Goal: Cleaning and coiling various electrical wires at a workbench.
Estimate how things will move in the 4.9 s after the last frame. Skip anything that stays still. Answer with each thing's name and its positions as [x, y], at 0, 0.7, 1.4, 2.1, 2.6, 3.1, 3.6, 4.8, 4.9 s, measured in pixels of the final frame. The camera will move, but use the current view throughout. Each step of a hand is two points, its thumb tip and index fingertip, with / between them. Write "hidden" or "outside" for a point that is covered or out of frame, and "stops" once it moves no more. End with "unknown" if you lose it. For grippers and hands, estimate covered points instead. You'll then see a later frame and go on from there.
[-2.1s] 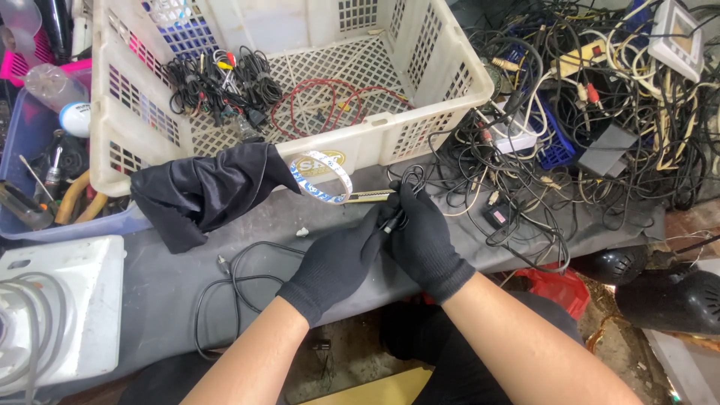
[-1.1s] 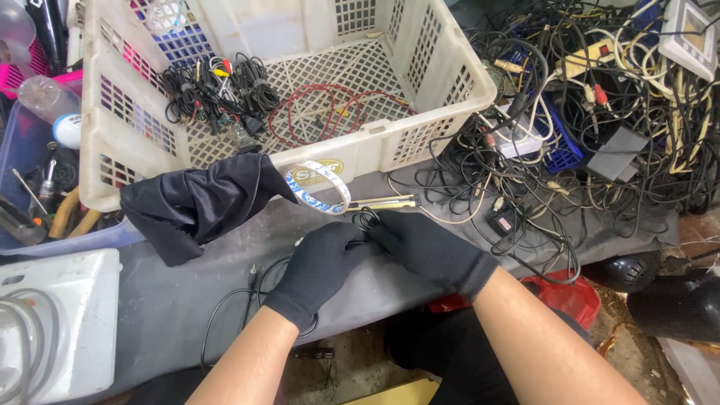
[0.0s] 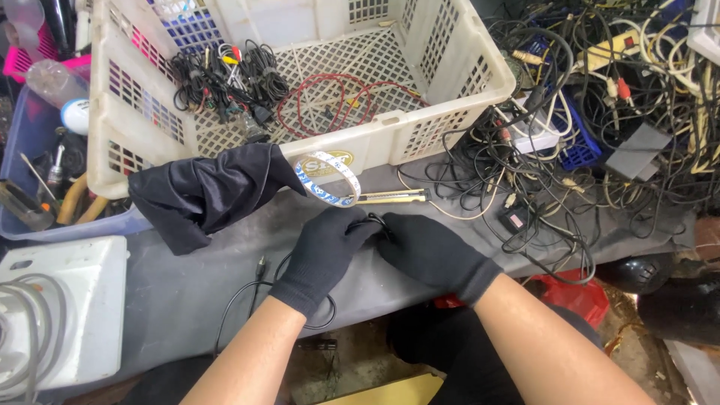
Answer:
thin black cable: [375, 224] [391, 207] [381, 209] [385, 205] [421, 200] [414, 197] [390, 219] [396, 199] [393, 198]
left hand: [376, 224]/[372, 219] [369, 219]/[362, 214] [375, 224]/[369, 201] [371, 241]/[381, 197] [393, 226]/[392, 227] [388, 234]/[387, 229] [380, 242]/[373, 231] [387, 220]/[386, 213] [384, 219]/[386, 215]
right hand: [371, 241]/[386, 242] [392, 212]/[389, 221] [363, 199]/[375, 193] [359, 191]/[372, 192] [436, 166]/[417, 186] [407, 166]/[403, 193] [379, 225]/[396, 243] [376, 198]/[379, 197] [375, 199]/[380, 200]

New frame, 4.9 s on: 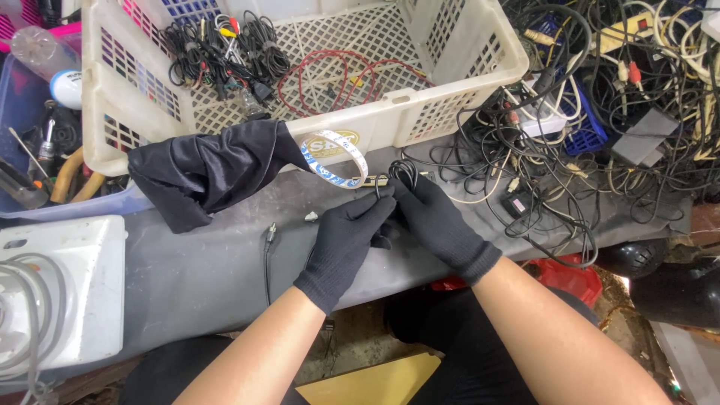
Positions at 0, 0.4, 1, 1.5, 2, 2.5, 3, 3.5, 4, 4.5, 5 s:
thin black cable: [401, 180] [397, 186] [382, 204] [401, 186] [427, 177] [414, 173] [397, 202] [389, 199] [398, 191] [391, 199] [417, 177]
left hand: [392, 200]/[393, 197] [383, 202]/[381, 207] [389, 206]/[378, 212] [396, 199]/[394, 189] [401, 213]/[399, 183] [400, 220]/[384, 225] [385, 204]/[384, 210] [383, 206]/[386, 204] [371, 195]/[374, 198] [368, 197]/[375, 205] [375, 198]/[372, 183]
right hand: [382, 180]/[386, 182] [374, 188]/[373, 192] [387, 210]/[375, 210] [386, 200]/[375, 193] [416, 156]/[408, 170] [405, 170]/[411, 187] [383, 209]/[387, 225] [369, 206]/[381, 226] [371, 198]/[384, 213] [373, 211]/[388, 235] [403, 170]/[405, 201]

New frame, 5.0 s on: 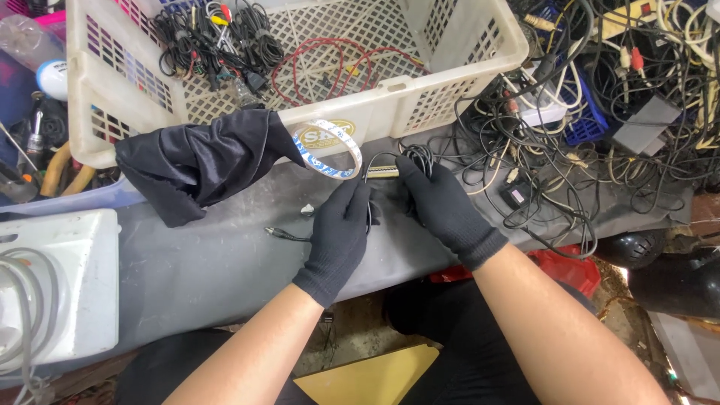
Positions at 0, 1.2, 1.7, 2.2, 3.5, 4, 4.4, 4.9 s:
thin black cable: [414, 169] [410, 187] [409, 185] [437, 176] [390, 202] [394, 203] [412, 180] [391, 191]
left hand: [372, 190]/[368, 176] [388, 222]/[395, 180] [393, 220]/[398, 192] [392, 209]/[393, 209] [381, 210]/[381, 202] [380, 209]/[380, 206] [372, 207]/[375, 209] [374, 199]/[379, 183]
right hand: [400, 161]/[402, 193] [390, 159]/[404, 189] [380, 153]/[376, 171] [433, 133]/[419, 157] [375, 224]/[393, 238] [371, 226]/[391, 221] [396, 199]/[404, 208] [366, 194]/[385, 212]

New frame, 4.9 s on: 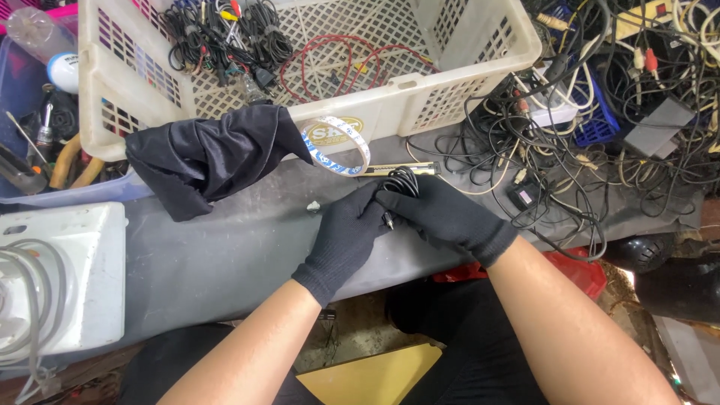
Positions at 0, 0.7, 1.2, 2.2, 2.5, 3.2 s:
thin black cable: [398, 188] [406, 189] [399, 211] [305, 235] [262, 238] [245, 224]
left hand: [380, 196]/[386, 180] [392, 213]/[386, 183] [384, 226]/[403, 184] [294, 256]/[287, 248] [261, 255]/[254, 253] [244, 230]/[234, 217]
right hand: [373, 191]/[392, 209] [385, 196]/[402, 210] [386, 226]/[390, 221] [297, 265]/[303, 244] [233, 269]/[218, 238] [240, 220]/[239, 200]

